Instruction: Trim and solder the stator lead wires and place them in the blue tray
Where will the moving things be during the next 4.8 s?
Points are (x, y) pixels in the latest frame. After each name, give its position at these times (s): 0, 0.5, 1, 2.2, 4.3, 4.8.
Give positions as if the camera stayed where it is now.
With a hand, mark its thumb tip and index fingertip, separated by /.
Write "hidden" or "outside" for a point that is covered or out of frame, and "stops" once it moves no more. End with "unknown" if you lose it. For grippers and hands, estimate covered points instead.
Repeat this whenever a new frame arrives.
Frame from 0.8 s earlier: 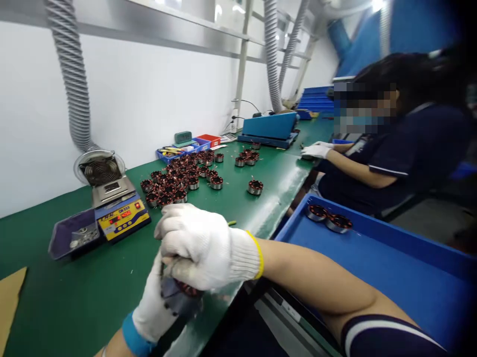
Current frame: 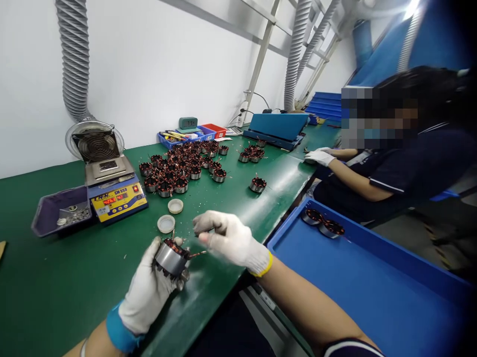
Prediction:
copper-wound motor stator: (171, 258) (172, 255) (186, 305) (173, 264) (164, 264) (148, 237)
left hand: (164, 241)/(175, 240) (163, 242)/(174, 242) (161, 243)/(171, 239) (170, 240)/(181, 244) (125, 230)/(141, 242) (112, 221)/(135, 226)
right hand: (199, 233)/(197, 231) (191, 248)/(191, 248) (168, 275)/(174, 272) (176, 244)/(183, 248) unknown

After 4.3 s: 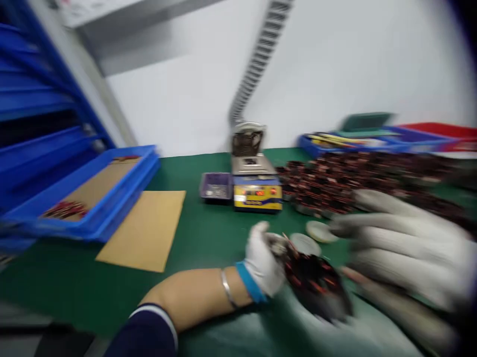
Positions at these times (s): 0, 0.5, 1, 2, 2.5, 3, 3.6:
copper-wound motor stator: (317, 286) (302, 244) (329, 264) (311, 275) (317, 261) (334, 278) (308, 281)
green-handled wire cutters: (404, 301) (404, 301) (404, 301) (404, 301) (404, 301) (404, 301) (347, 298)
left hand: (269, 221)/(291, 244) (260, 208)/(291, 225) (267, 208)/(285, 227) (303, 255)/(325, 268) (310, 241)/(304, 236) (329, 258)/(324, 255) (332, 293)/(299, 260)

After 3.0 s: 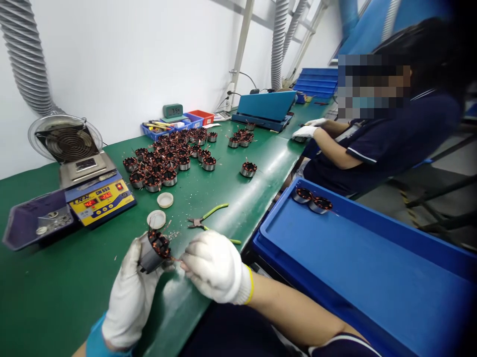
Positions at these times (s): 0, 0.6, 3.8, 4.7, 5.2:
copper-wound motor stator: (154, 252) (144, 269) (148, 309) (141, 326) (143, 332)
green-handled wire cutters: (209, 220) (208, 227) (194, 278) (178, 277) (179, 282)
left hand: (143, 241)/(149, 236) (152, 268)/(144, 250) (154, 332)/(158, 282) outside/(163, 283) outside/(166, 289)
right hand: (183, 270)/(182, 271) (224, 259)/(215, 229) (208, 292)/(200, 292) (190, 300)/(185, 287) (190, 296)/(185, 288)

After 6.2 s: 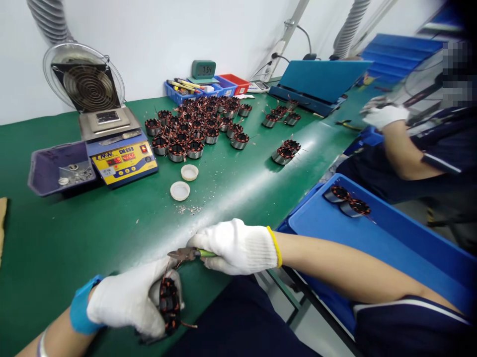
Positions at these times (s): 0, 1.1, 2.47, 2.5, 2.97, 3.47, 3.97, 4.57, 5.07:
copper-wound motor stator: (169, 302) (149, 248) (155, 255) (157, 257) (174, 279) (191, 261) (197, 254) (196, 248) (197, 173)
green-handled wire cutters: (196, 253) (204, 246) (240, 215) (239, 223) stops
left hand: (156, 336)/(181, 296) (169, 246)/(143, 224) (175, 256)/(144, 218) (177, 259)/(145, 219) outside/(135, 223) (169, 277)/(158, 288) (176, 275)/(157, 285) (167, 259)/(161, 261) (161, 242)/(159, 232)
right hand: (207, 264)/(194, 254) (211, 257)/(201, 231) (212, 247)/(211, 219) (206, 256)/(203, 223) (180, 324)/(170, 246) (194, 278)/(191, 239) (196, 284)/(199, 233) (195, 274)/(196, 225) (198, 191)/(185, 161)

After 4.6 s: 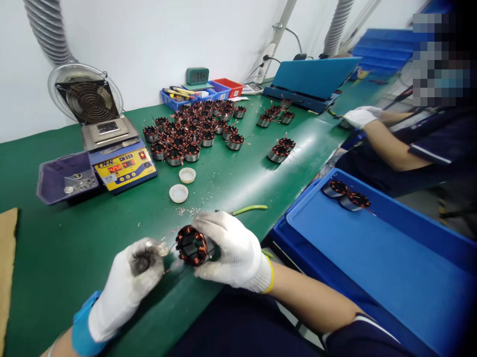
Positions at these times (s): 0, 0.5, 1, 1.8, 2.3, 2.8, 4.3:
copper-wound motor stator: (192, 245) (187, 176) (169, 187) (168, 196) (168, 200) hidden (69, 94)
left hand: (167, 256)/(161, 260) (161, 242)/(160, 233) (161, 240)/(163, 233) (164, 241)/(166, 232) (164, 241)/(166, 232) (164, 241)/(167, 233) (164, 244)/(169, 239)
right hand: (193, 270)/(191, 224) (195, 193)/(181, 165) (188, 196)/(172, 181) (187, 197)/(167, 191) (187, 197)/(167, 195) (183, 185)/(179, 181) (104, 109)/(99, 105)

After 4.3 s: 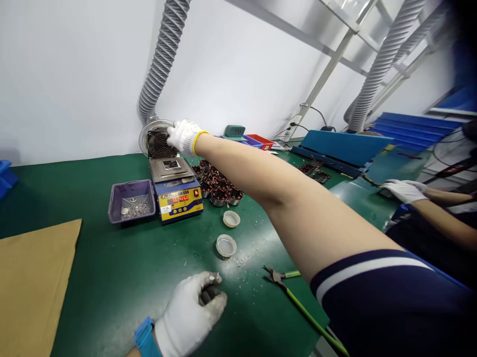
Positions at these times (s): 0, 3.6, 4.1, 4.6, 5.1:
copper-wound motor stator: (171, 140) outside stops
copper-wound motor stator: hidden (303, 241) (219, 310) (240, 304) (249, 295)
right hand: (180, 149)/(175, 145) (320, 260)/(319, 248) outside/(240, 287) (248, 348)/(242, 279) (240, 316)/(246, 264)

